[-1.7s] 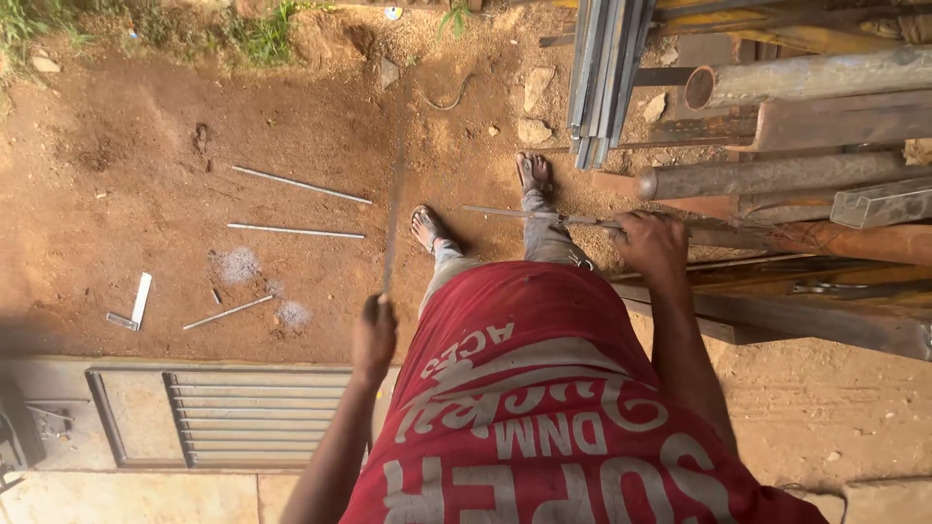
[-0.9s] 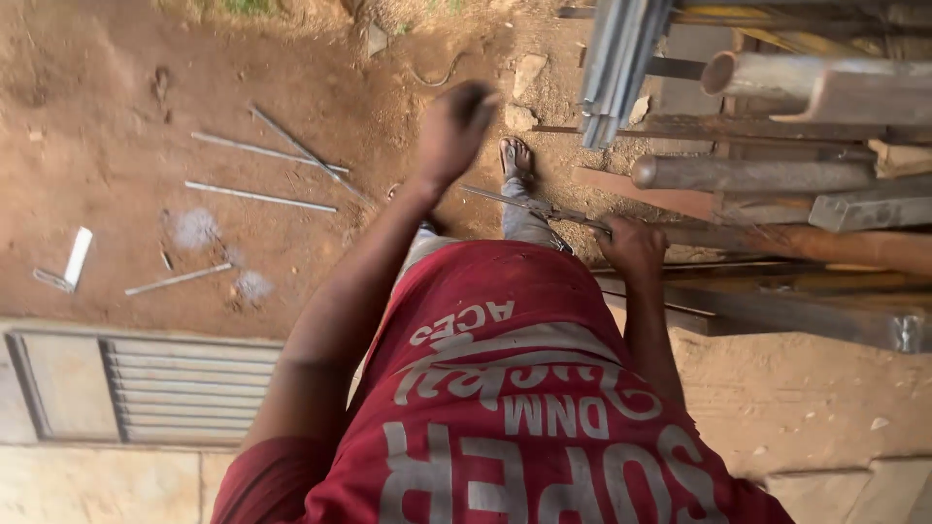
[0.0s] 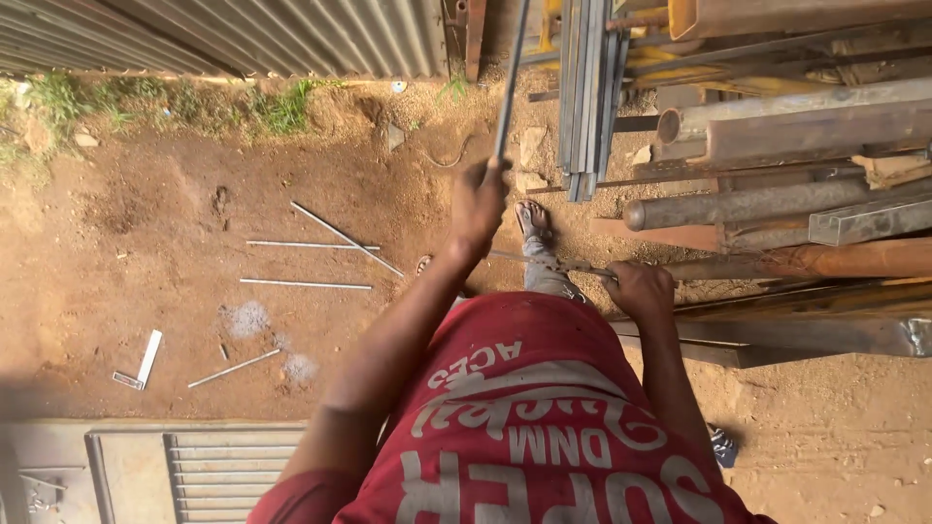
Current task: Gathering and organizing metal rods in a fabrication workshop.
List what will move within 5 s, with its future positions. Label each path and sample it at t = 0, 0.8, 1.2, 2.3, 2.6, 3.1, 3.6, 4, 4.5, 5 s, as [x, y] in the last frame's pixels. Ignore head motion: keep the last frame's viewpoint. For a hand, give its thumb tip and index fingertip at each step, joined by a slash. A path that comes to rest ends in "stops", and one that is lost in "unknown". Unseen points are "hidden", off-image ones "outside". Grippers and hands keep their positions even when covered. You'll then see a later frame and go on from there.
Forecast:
metal bending bar with slot: [575, 268] [574, 266] [572, 266] [556, 268] [553, 257] [551, 254] [551, 250] [546, 249] [530, 243] [541, 241]
square steel rod: [513, 73] [478, 81] [493, 82] [509, 163] [512, 170] [511, 167] [507, 162] [505, 165] [507, 146] [505, 163]
left hand: [496, 161]/[509, 167] [470, 186]/[473, 180] [485, 186]/[490, 184] [510, 175]/[508, 157] [514, 174]/[514, 156] [513, 174]/[513, 157] [509, 175]/[508, 159] [504, 173]/[506, 163] [465, 231]/[447, 250] [467, 231]/[453, 249]
right hand: [601, 279]/[613, 279] [596, 276]/[608, 278] [598, 276]/[610, 275] [589, 277]/[607, 269] [583, 264]/[606, 257] [579, 261]/[600, 253] [583, 257]/[600, 252] [575, 249]/[594, 248] [568, 257]/[575, 248] [575, 248]/[587, 243]

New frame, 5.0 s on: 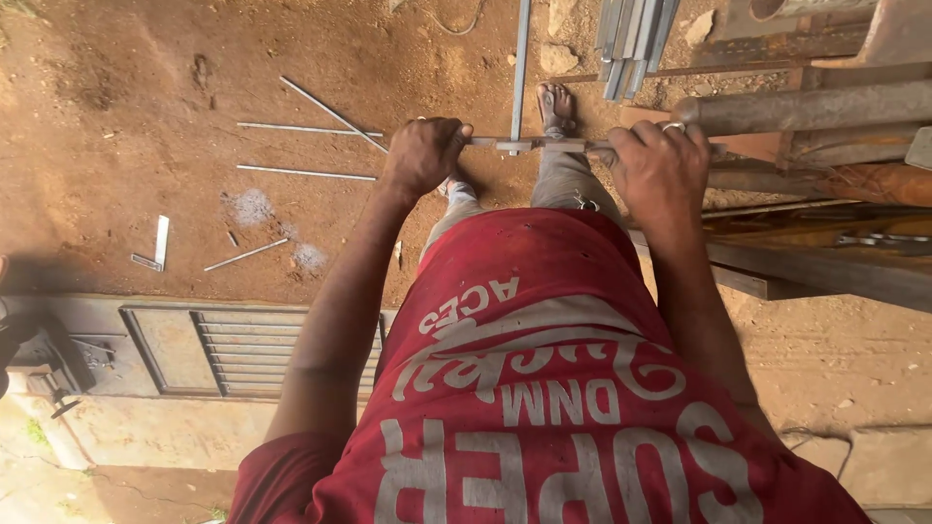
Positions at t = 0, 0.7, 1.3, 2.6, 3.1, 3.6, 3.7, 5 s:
metal bending bar with slot: [559, 144] [543, 140] [540, 141] [563, 149] [559, 150] [549, 157] [548, 152] [572, 166]
square steel rod: [523, 36] outside outside [529, 40] [529, 35] [526, 24] [526, 41] outside
left hand: [471, 128]/[456, 149] [474, 132]/[438, 152] [477, 151]/[446, 167] [483, 157]/[451, 159] [482, 163]/[451, 163] [480, 163]/[446, 162] [479, 162]/[447, 162] [554, 64]/[553, 66]
right hand: [600, 155]/[616, 149] [592, 148]/[611, 129] [577, 149]/[588, 138] [613, 158]/[623, 148] [619, 154]/[620, 145] [610, 158]/[605, 152] [614, 159]/[604, 150] [636, 175]/[629, 160]

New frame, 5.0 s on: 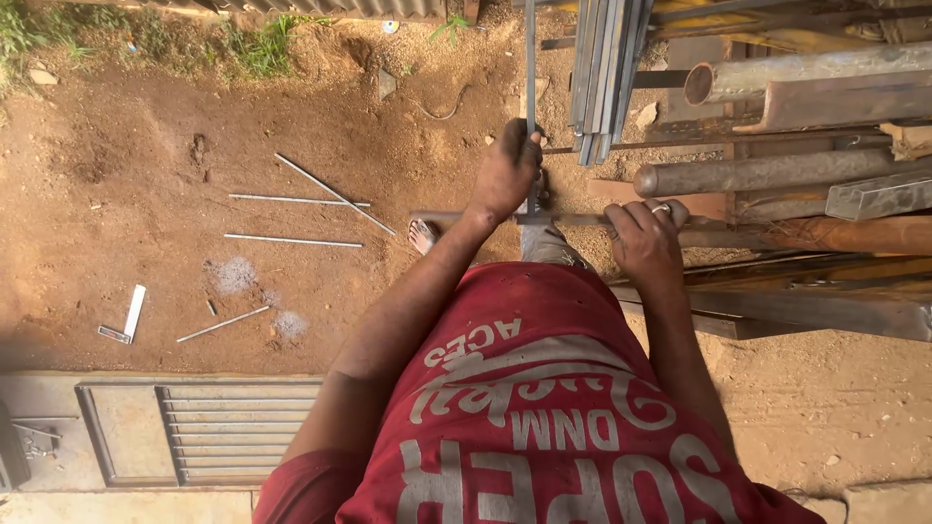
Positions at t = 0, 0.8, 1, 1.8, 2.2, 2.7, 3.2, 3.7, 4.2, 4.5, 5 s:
metal bending bar with slot: [556, 220] [585, 236] [584, 235] [590, 249] [579, 245] [570, 235] [573, 238] [579, 243] [574, 237] stops
square steel rod: [530, 80] [322, 209] [266, 218] [303, 235] stops
square steel rod: hidden hidden hidden [584, 32] [564, 43] [487, 63] [477, 45] [472, 35] [499, 40] [515, 67] [520, 118]
left hand: [537, 135]/[535, 137] [358, 287]/[365, 287] [324, 268]/[303, 269] [609, 88]/[580, 69] [554, 88]/[559, 104] [466, 177]/[468, 169] [461, 161]/[463, 176] [455, 160]/[454, 158] [486, 157]/[486, 156] [511, 141]/[514, 136] [518, 158]/[521, 152]
right hand: [613, 226]/[606, 213] [618, 236]/[618, 235] [613, 237]/[614, 234] [610, 252]/[614, 251] [608, 250]/[612, 250] [602, 240]/[604, 240] [602, 242]/[605, 237] [604, 249]/[609, 245] [595, 239]/[599, 237] [595, 241]/[598, 236] [604, 238]/[610, 235]

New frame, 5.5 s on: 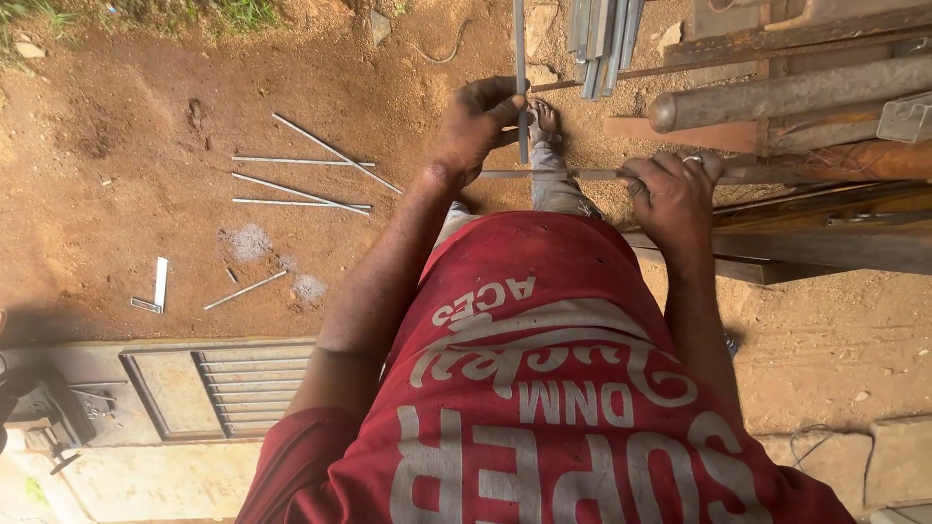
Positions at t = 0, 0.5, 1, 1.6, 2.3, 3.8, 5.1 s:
metal bending bar with slot: [582, 175] [585, 178] [581, 179] [580, 182] [579, 182] [562, 187] [579, 185]
square steel rod: [520, 47] [528, 36] [523, 30] [521, 32] [484, 23] [276, 164] [285, 185]
left hand: [521, 99]/[524, 88] [528, 97]/[531, 84] [530, 96]/[530, 83] [529, 99]/[527, 86] [496, 104]/[502, 95] [393, 161]/[390, 155] [552, 36]/[559, 58]
right hand: [618, 175]/[626, 169] [613, 180]/[622, 174] [609, 180]/[618, 176] [609, 182]/[617, 179] [607, 183]/[614, 177] [611, 182]/[611, 177] [607, 188]/[609, 186]

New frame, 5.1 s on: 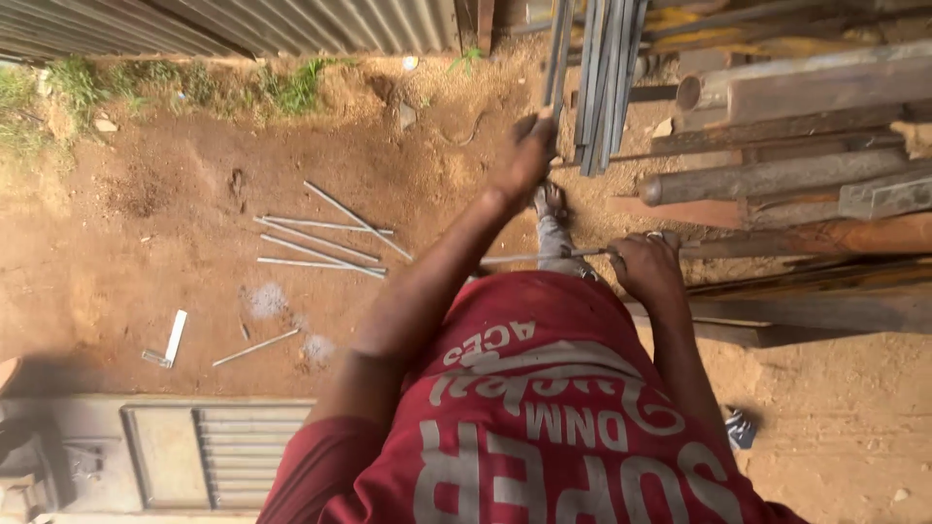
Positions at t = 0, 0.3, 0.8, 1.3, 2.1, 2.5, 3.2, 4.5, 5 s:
square steel rod: [553, 51] [512, 79] [502, 79] [492, 80] [516, 105] [532, 98] [529, 87] [530, 144] [528, 143]
left hand: [555, 128]/[562, 146] [507, 168]/[518, 185] [495, 171]/[499, 187] [488, 168]/[493, 184] [519, 160]/[524, 176] [543, 154]/[541, 158] [533, 147]/[541, 154] [536, 207]/[529, 207] [535, 206]/[531, 209]
right hand: [608, 256]/[610, 254] [607, 260]/[609, 256] [611, 261]/[613, 260] [610, 263]/[612, 264] [606, 261]/[608, 260] [607, 262]/[608, 262] [609, 270]/[610, 270] [613, 235]/[621, 237] [614, 232]/[616, 231]

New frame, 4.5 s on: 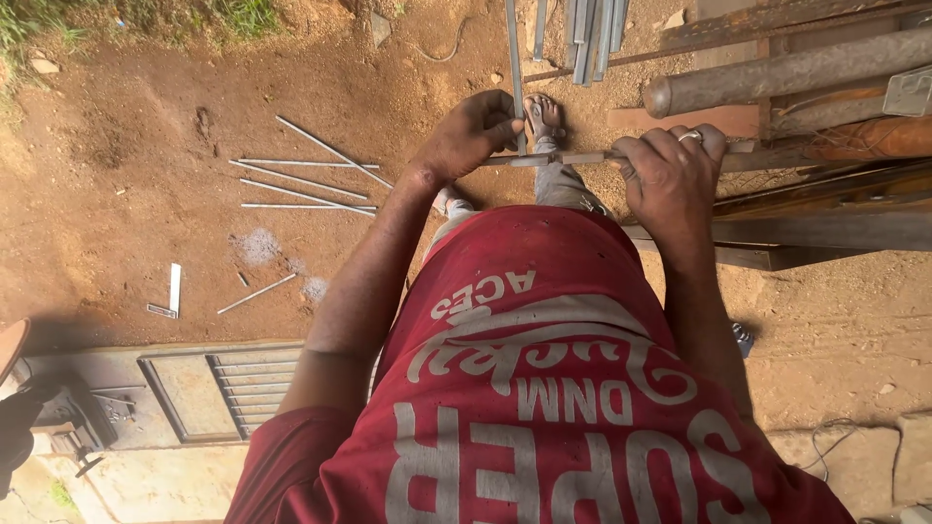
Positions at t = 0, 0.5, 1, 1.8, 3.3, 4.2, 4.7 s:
metal bending bar with slot: [580, 157] [574, 155] [571, 155] [551, 145] [540, 123] [553, 154] [560, 166]
square steel rod: [514, 44] [511, 43] [513, 43] [507, 28] outside outside outside
left hand: [524, 124]/[516, 124] [522, 123]/[518, 126] [521, 123]/[517, 125] [475, 145]/[445, 170] [493, 172]/[479, 165] [497, 175]/[453, 183] [490, 186]/[465, 186]
right hand: [613, 152]/[622, 155] [614, 149]/[616, 147] [617, 148]/[614, 146] [593, 143]/[602, 135] [572, 105]/[588, 99] [592, 161]/[610, 148] [616, 166]/[628, 150]

